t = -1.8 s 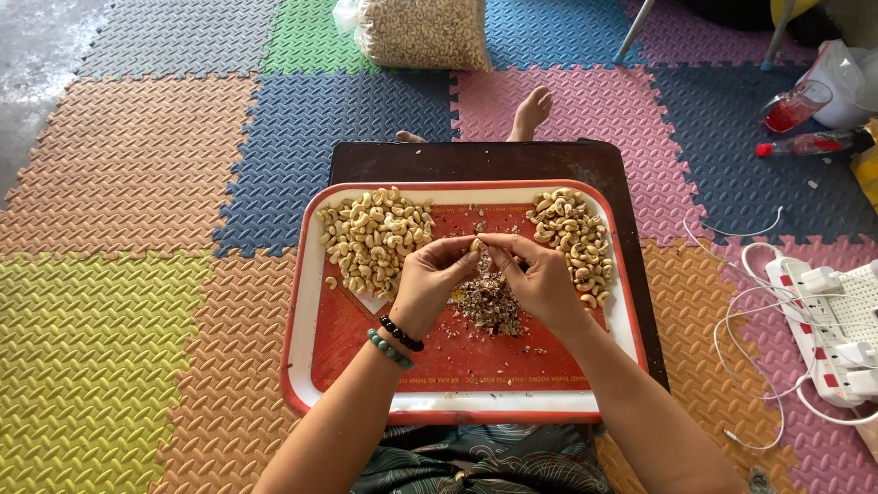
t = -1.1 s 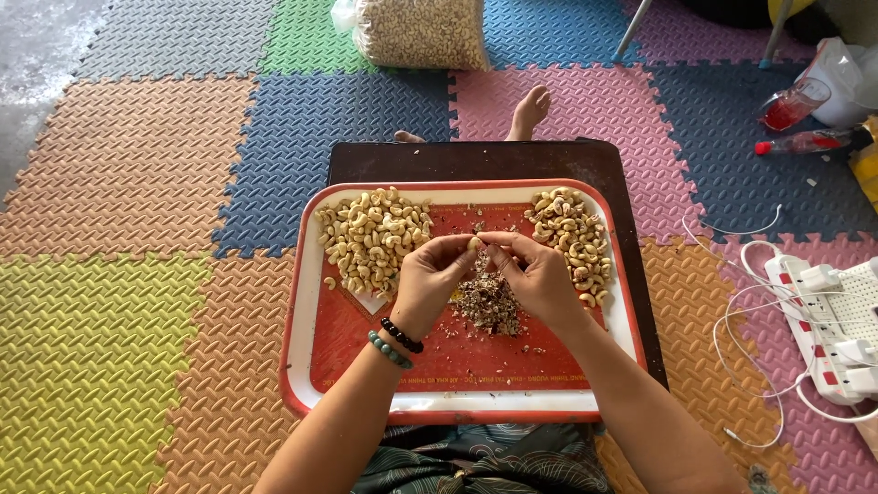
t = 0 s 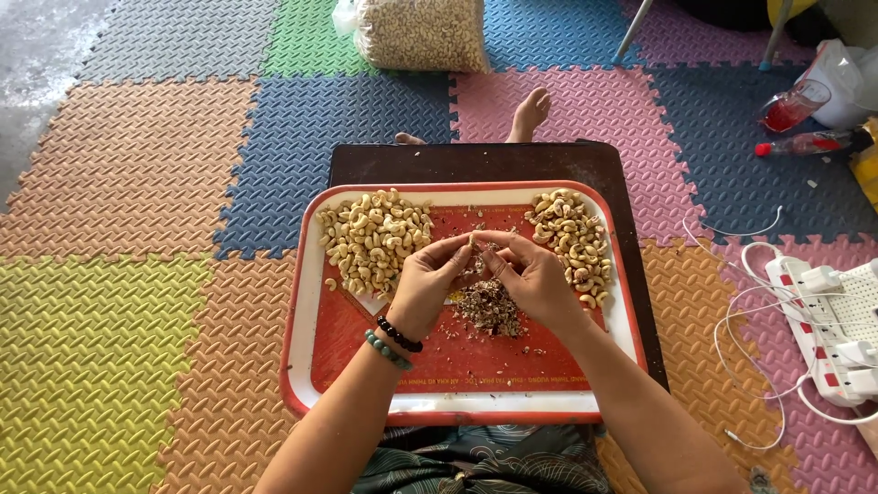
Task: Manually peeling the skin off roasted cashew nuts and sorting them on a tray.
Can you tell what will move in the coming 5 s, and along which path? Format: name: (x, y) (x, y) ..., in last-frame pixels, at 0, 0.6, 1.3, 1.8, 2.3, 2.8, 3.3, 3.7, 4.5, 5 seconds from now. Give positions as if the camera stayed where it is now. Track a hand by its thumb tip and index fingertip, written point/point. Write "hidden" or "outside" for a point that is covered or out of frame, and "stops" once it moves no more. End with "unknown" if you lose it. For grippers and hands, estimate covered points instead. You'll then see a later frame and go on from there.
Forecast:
small black-handled peeling knife: (509, 259) (510, 260) (511, 258) (511, 261) (510, 261) (510, 258) (545, 236) (597, 214) (535, 236) (516, 253)
cashew nut: hidden hidden hidden hidden hidden hidden hidden hidden (508, 243) (484, 253)
left hand: (469, 247)/(473, 235) (471, 249)/(473, 236) (471, 247)/(472, 238) (471, 250)/(471, 241) (473, 250)/(473, 240) (472, 250)/(473, 238) (465, 248)/(475, 239) (390, 217)/(389, 203) (476, 262)/(477, 242) (475, 254)/(479, 248)
right hand: (484, 256)/(474, 238) (484, 256)/(475, 237) (490, 251)/(478, 236) (481, 251)/(473, 241) (481, 252)/(474, 241) (482, 254)/(473, 238) (526, 228)/(516, 203) (584, 207)/(606, 164) (523, 245)/(519, 199) (484, 263)/(489, 212)

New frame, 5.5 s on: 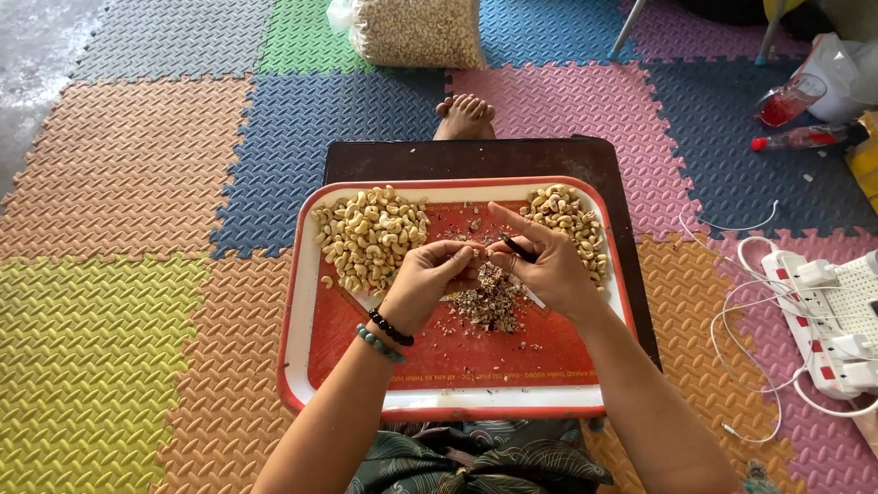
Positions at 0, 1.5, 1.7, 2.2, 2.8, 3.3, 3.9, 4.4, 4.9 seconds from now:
small black-handled peeling knife: (519, 248) (528, 242) (523, 242) (518, 248) (521, 247) (541, 236) (522, 245) stops
cashew nut: (484, 252) (486, 244) (483, 243) (481, 245) (480, 251) (491, 282) (483, 252) stops
left hand: (468, 249)/(476, 247) (476, 251)/(476, 248) (470, 247)/(474, 242) (473, 248)/(475, 242) (467, 244)/(477, 250) (483, 287)/(487, 279) (477, 256)/(479, 255) (474, 250)/(477, 245) (473, 251)/(476, 244)
right hand: (493, 263)/(494, 205) (492, 252)/(509, 196) (490, 246)/(512, 187) (489, 250)/(507, 193) (493, 247)/(499, 196) (509, 236)/(526, 187) (489, 254)/(503, 194) (493, 244)/(514, 187) (484, 258)/(505, 198)

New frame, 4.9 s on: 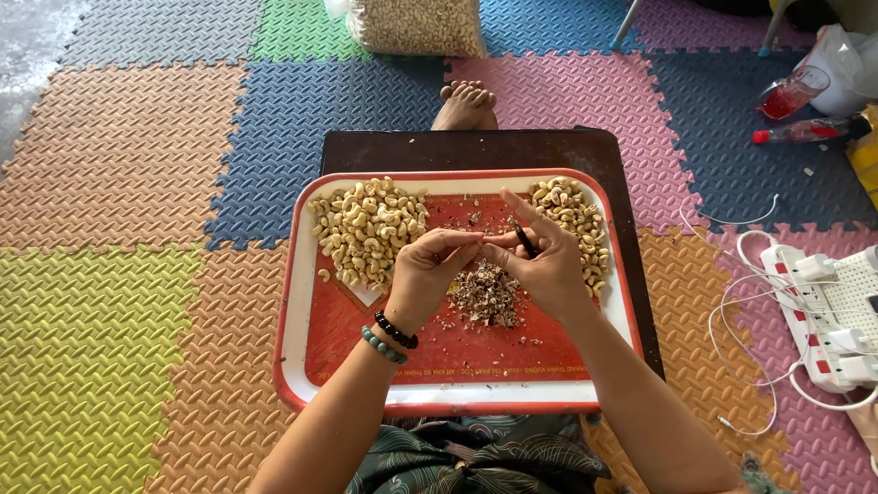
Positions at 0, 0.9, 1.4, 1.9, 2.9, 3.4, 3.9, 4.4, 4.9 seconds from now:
small black-handled peeling knife: (525, 242) (528, 238) (522, 241) (599, 209) (527, 237) (501, 255) stops
cashew nut: hidden hidden hidden (564, 200) (479, 240) (460, 235) (463, 231) (471, 238) (470, 234)
left hand: (473, 245)/(476, 239) (476, 247)/(480, 231) (472, 249)/(470, 228) (407, 215)/(410, 199) (476, 248)/(478, 228) (458, 237)/(459, 226) (455, 239)/(459, 219) (460, 246)/(465, 223) (457, 239)/(461, 225)
right hand: (485, 253)/(506, 192) (486, 247)/(509, 188) (484, 253)/(502, 191) (570, 192)/(610, 142) (489, 245)/(504, 188) (476, 251)/(465, 233) (475, 249)/(464, 229) (481, 242)/(472, 230) (481, 249)/(472, 228)

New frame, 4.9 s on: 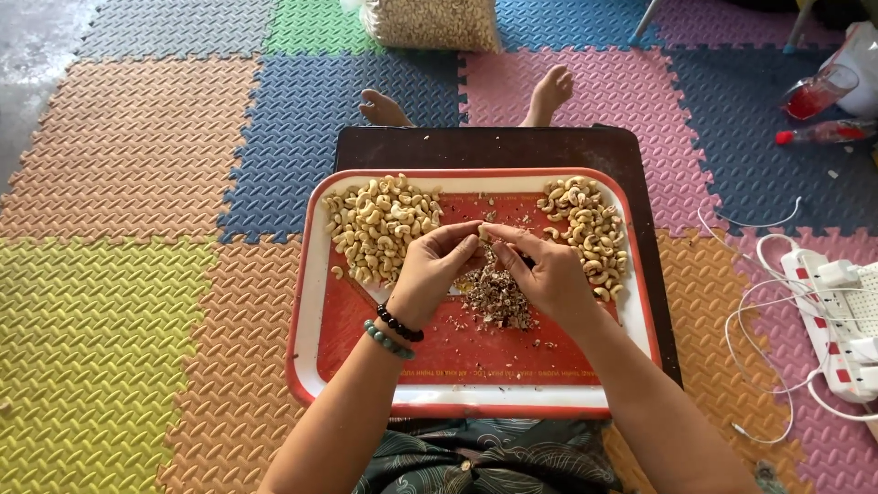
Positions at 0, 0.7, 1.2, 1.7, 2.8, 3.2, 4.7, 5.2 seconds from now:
small black-handled peeling knife: (521, 255) (526, 249) (521, 254) (517, 253) (531, 250) hidden (619, 235) (526, 221)
cashew nut: (483, 233) (485, 237) (475, 232) (480, 237) (489, 236) (487, 241) (462, 238) hidden
left hand: (470, 238)/(474, 223) (474, 245)/(479, 229) (471, 238)/(473, 214) (481, 250)/(478, 222) (488, 248)/(483, 225) (485, 247)/(484, 228) (512, 281)/(521, 249) (469, 250)/(462, 213)
right hand: (495, 248)/(485, 227) (501, 240)/(490, 225) (491, 248)/(484, 231) (492, 246)/(484, 226) (506, 243)/(495, 224) (507, 248)/(493, 231) (539, 212)/(532, 187) (517, 234)/(505, 200)

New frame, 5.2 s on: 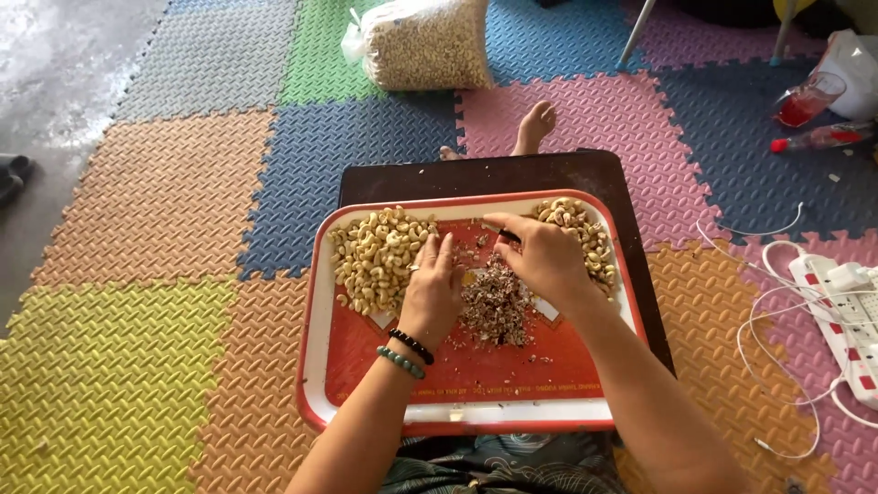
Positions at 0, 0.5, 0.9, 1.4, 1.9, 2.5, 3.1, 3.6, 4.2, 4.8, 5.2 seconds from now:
small black-handled peeling knife: (510, 236) (510, 251) (533, 248) (507, 259) (520, 250) (525, 249) (525, 247) (509, 257) (510, 262) (507, 267) (513, 280)
left hand: (459, 267)/(451, 232) (469, 259)/(478, 249) (468, 256)/(469, 238) (474, 259)/(469, 237) (480, 265)/(477, 250) (473, 260)/(478, 253) (466, 255)/(473, 248) (466, 249)/(466, 241) (470, 251)/(467, 244) stops
right hand: (502, 249)/(489, 218) (481, 260)/(485, 226) (507, 237)/(512, 209) (477, 262)/(481, 228) (486, 259)/(498, 209) (483, 258)/(495, 212) (490, 252)/(501, 211) (482, 254)/(470, 237) (479, 256)/(471, 241) (487, 252)/(479, 246) (494, 248)/(482, 241)

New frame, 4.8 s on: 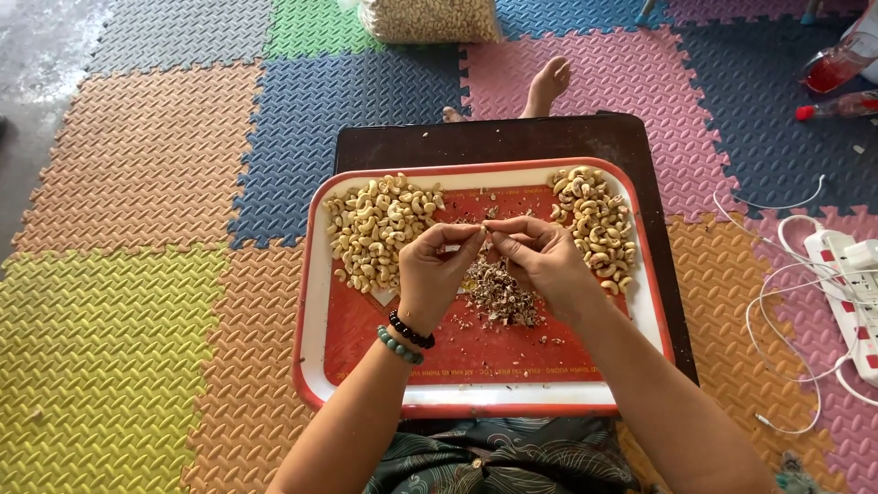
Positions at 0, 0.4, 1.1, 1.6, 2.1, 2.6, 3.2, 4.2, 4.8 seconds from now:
small black-handled peeling knife: (519, 251) (524, 264) (523, 249) (524, 249) (524, 252) (520, 250) (520, 250) (531, 224) (533, 231)
cashew nut: hidden hidden hidden hidden hidden hidden hidden (506, 225) (488, 233)
right hand: (498, 235)/(489, 228) (506, 230)/(493, 222) (491, 239)/(482, 229) (490, 239)/(484, 224) (489, 239)/(483, 230) (487, 242)/(480, 222) (488, 238)/(483, 231) (517, 229)/(513, 192) (501, 241)/(508, 193)

